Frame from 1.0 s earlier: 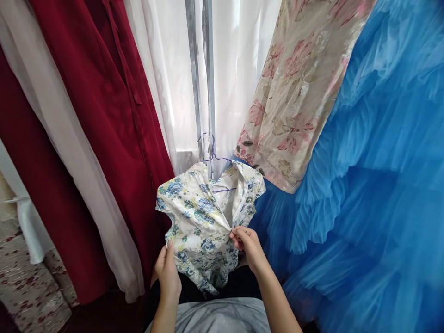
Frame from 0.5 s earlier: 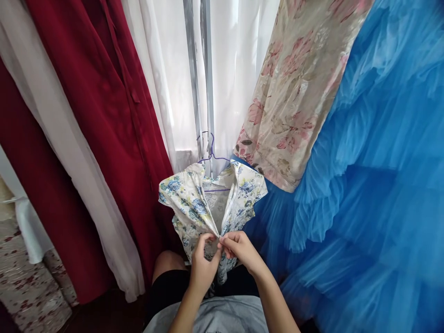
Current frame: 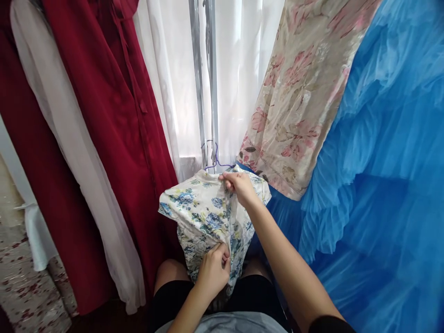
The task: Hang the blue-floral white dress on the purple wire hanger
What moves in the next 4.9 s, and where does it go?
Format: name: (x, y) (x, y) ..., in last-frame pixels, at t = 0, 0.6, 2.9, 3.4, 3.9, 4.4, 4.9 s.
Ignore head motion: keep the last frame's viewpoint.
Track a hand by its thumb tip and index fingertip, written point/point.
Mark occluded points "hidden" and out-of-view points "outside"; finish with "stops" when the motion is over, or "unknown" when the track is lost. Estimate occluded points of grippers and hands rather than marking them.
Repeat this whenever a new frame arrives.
blue-floral white dress: (214, 224) (217, 232) (206, 234) (201, 225) (207, 236) (219, 229) (228, 225)
left hand: (227, 258)/(229, 260) (214, 171)/(216, 174) (169, 211)/(169, 217) (172, 189)/(181, 184) (193, 178)/(197, 177) (191, 181)/(196, 183) (185, 182)/(187, 183)
right hand: (222, 177)/(225, 188) (220, 187)/(220, 195) (225, 190)/(223, 186) (221, 200)/(230, 206) (233, 206)/(232, 191) (263, 198)/(274, 170) (263, 180)/(262, 187)

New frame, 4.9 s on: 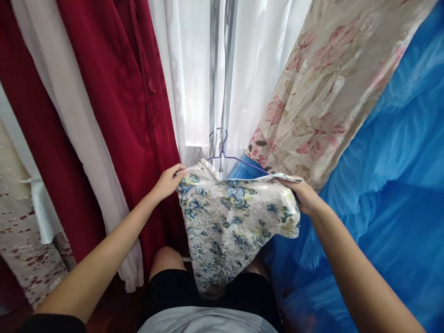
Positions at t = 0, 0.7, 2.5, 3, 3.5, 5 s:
blue-floral white dress: (229, 220) (216, 222) (205, 222) (202, 222) (206, 222) (206, 215)
purple wire hanger: (224, 164) (208, 164) stops
left hand: (188, 171)/(190, 172) (162, 178)/(163, 176) (183, 236)/(200, 230) (197, 243)/(194, 233) (179, 235)/(170, 230) (175, 156)/(176, 157)
right hand: (273, 177)/(270, 184) (265, 177)/(257, 183) (222, 237)/(223, 245) (214, 233)/(216, 244) (219, 238)/(221, 250) (213, 193)/(215, 201)

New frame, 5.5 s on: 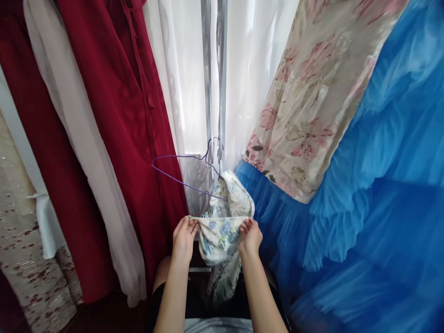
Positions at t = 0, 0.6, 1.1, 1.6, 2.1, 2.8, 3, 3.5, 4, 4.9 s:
blue-floral white dress: (225, 233) (232, 266) (241, 260) (194, 230) (196, 227) (199, 232) (209, 235) (221, 227) (216, 233) (213, 227)
purple wire hanger: (203, 167) (203, 167) (203, 167) (203, 167) (203, 167) (203, 167) (213, 173) (211, 169) (210, 171) (184, 158)
left hand: (187, 215)/(189, 220) (236, 241)/(239, 228) (197, 251)/(195, 256) (157, 194)/(161, 194) (165, 186)/(167, 188) (183, 169)/(186, 165) (183, 172)/(182, 179) (175, 179)/(176, 183) (165, 193)/(167, 192) (186, 189)/(173, 162)
right hand: (251, 217)/(249, 219) (251, 231)/(231, 241) (263, 226)/(266, 225) (219, 196)/(220, 201) (222, 199)/(224, 208) (223, 204)/(222, 207) (249, 202)/(261, 177) (256, 175)/(254, 180) (258, 179)/(249, 185) (227, 166)/(225, 179)

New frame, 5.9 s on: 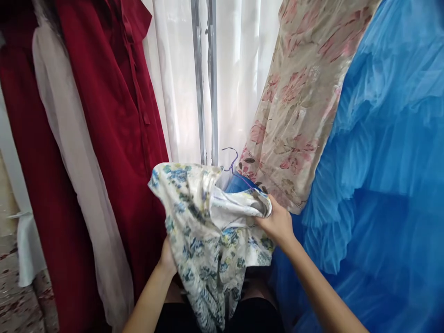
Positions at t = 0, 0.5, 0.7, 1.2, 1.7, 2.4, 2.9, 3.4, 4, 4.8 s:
blue-floral white dress: (212, 239) (219, 242) (226, 244) (209, 242) (213, 242) (211, 242) (215, 245) (216, 234) (237, 273) (234, 279)
purple wire hanger: (232, 176) (209, 186) (213, 189) stops
left hand: (172, 223)/(188, 219) (210, 267)/(206, 261) (214, 279)/(211, 274) (208, 288)/(209, 279) (208, 280)/(197, 268) (225, 273)/(222, 277) (217, 187)/(216, 192) (161, 212)/(160, 220) (234, 236)/(235, 235) (199, 281)/(188, 276)
right hand: (254, 212)/(259, 205) (256, 210)/(249, 189) (250, 226)/(241, 204) (222, 254)/(226, 263) (220, 263)/(226, 272) (221, 190)/(223, 195) (220, 197)/(225, 203) (220, 228)/(223, 235) (238, 224)/(228, 234) (255, 248)/(255, 248)

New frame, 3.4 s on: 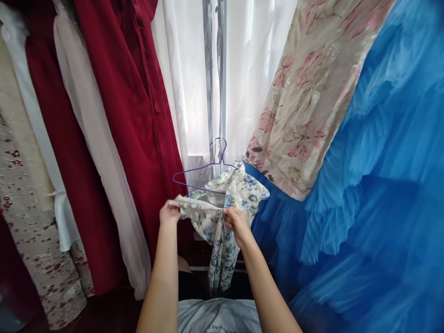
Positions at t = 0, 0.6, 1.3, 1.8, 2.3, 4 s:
blue-floral white dress: (222, 215) (241, 246) (239, 250) (207, 226) (199, 213) (220, 226)
left hand: (172, 194)/(171, 201) (239, 215)/(240, 215) (207, 251)/(198, 248) (180, 190)/(178, 191) (163, 181)/(167, 184) (185, 179)/(181, 188)
right hand: (226, 209)/(229, 215) (243, 206)/(233, 215) (258, 224)/(258, 225) (239, 188)/(239, 192) (235, 194)/(238, 198) unknown

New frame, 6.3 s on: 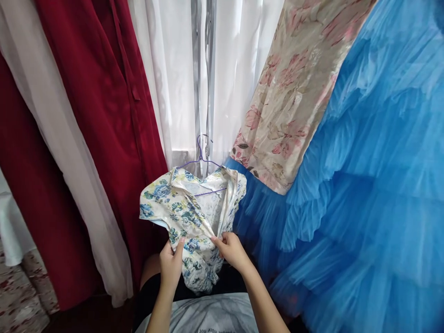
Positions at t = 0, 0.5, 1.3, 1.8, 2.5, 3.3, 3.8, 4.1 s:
blue-floral white dress: (196, 227) (200, 221) (202, 224) (200, 220) (196, 222) (213, 217) (223, 252) (223, 262)
left hand: (186, 238)/(183, 233) (194, 247)/(187, 238) (202, 225)/(203, 218) (185, 168)/(188, 170) (197, 177)/(199, 179) (174, 218)/(173, 221) (215, 214)/(216, 213) (220, 242)/(222, 238)
right hand: (212, 236)/(221, 246) (210, 236)/(211, 244) (204, 173)/(206, 181) (200, 191)/(204, 197) (202, 178)/(202, 185) (223, 205)/(223, 213) (221, 216)/(211, 231) (229, 244)/(223, 239)

